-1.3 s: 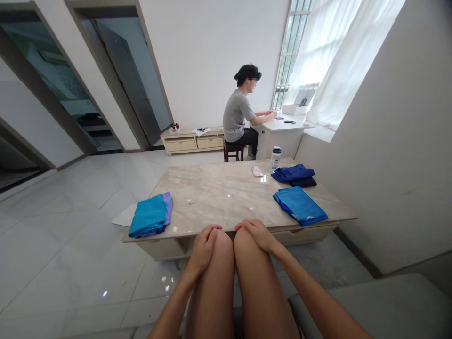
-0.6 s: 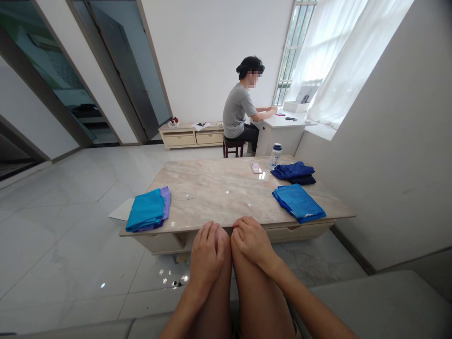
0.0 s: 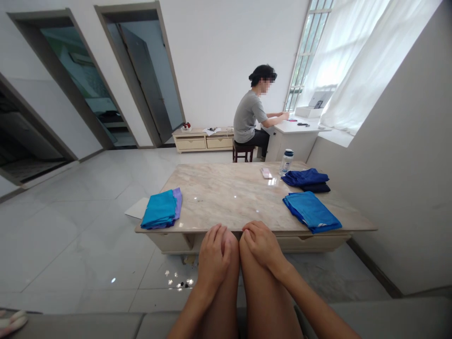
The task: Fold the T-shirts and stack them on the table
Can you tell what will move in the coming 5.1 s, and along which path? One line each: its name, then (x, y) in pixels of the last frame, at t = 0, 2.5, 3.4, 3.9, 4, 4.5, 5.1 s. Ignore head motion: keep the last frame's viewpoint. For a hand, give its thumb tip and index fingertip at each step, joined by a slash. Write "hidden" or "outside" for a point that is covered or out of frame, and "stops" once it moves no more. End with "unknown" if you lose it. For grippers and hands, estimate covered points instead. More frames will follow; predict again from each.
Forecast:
turquoise T-shirt: (160, 208) (165, 199) (225, 184) (244, 146) (246, 147) (245, 169) (219, 199)
left hand: (224, 240)/(226, 227) (154, 170)/(158, 174) (180, 140)/(171, 146) (158, 115)/(142, 113) (159, 120)/(144, 118) (231, 186)/(229, 191) (211, 216)/(211, 215)
right hand: (247, 230)/(242, 233) (251, 242)/(246, 232) (279, 139)/(274, 137) (333, 73)/(327, 77) (337, 78)/(330, 83) (248, 102)/(244, 102) (240, 200)/(239, 196)

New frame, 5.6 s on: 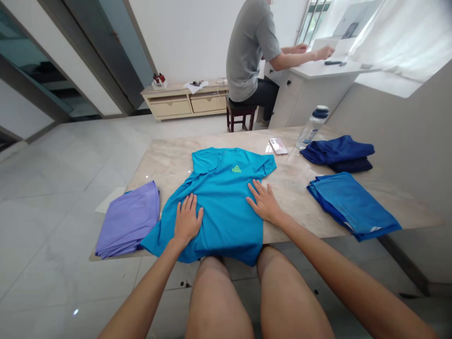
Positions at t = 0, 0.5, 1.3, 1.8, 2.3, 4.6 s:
turquoise T-shirt: (222, 205) (233, 214) (235, 211) (235, 212) (232, 209) (236, 217)
left hand: (201, 209)/(196, 196) (213, 228)/(206, 230) (187, 214)/(178, 207) (205, 205)/(203, 193) (198, 182)/(190, 175) (201, 224)/(201, 210)
right hand: (247, 199)/(247, 185) (273, 211)/(270, 208) (265, 213)/(261, 200) (265, 211)/(264, 200) (263, 200)/(263, 188) (294, 181)/(297, 183)

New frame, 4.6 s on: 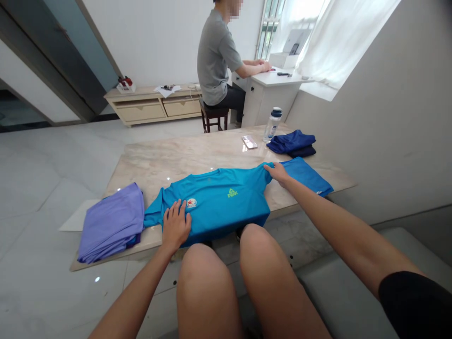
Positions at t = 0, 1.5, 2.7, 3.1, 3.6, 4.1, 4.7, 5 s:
turquoise T-shirt: (219, 202) (222, 205) (236, 197) (233, 195) (222, 203) (222, 209) (217, 187) (218, 187)
left hand: (188, 213)/(186, 202) (198, 215)/(194, 201) (215, 182)/(215, 179) (219, 194)/(217, 182) (204, 204)/(201, 192) (190, 188)/(183, 182) (175, 144)/(169, 143) (174, 160)/(172, 160)
right hand: (262, 166)/(265, 168) (241, 190)/(240, 180) (253, 190)/(250, 180) (250, 192)/(241, 183) (239, 194)/(234, 184) (247, 183)/(243, 170) (235, 129)/(237, 127) (244, 146)/(239, 143)

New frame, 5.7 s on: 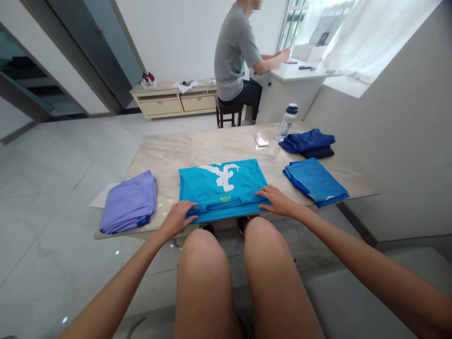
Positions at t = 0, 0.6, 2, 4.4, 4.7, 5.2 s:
turquoise T-shirt: (223, 188) (229, 196) (217, 200) hidden (215, 199) (203, 203)
left hand: (196, 217)/(199, 210) (211, 195)/(213, 197) unknown
right hand: (260, 207)/(255, 198) (265, 180)/(260, 181) (241, 166)/(241, 169) (240, 178)/(239, 183) (234, 178)/(230, 170) (220, 195)/(218, 194)

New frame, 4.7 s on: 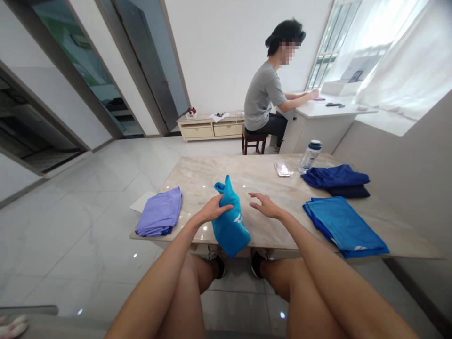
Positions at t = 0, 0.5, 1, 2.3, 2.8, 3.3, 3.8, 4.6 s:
turquoise T-shirt: (230, 221) (219, 224) (209, 210) (251, 202) (245, 203) (236, 207) (231, 222) (245, 216)
left hand: (233, 207)/(233, 201) (212, 219)/(217, 200) (206, 198)/(206, 186) (233, 188)/(224, 187) (229, 200)/(227, 193) (216, 194)/(212, 197) unknown
right hand: (250, 204)/(248, 196) (234, 219)/(233, 217) (236, 188)/(228, 207) (270, 187)/(275, 184) (268, 196)/(266, 191) (254, 186)/(260, 191) (249, 208)/(254, 209) (251, 203)/(260, 208)

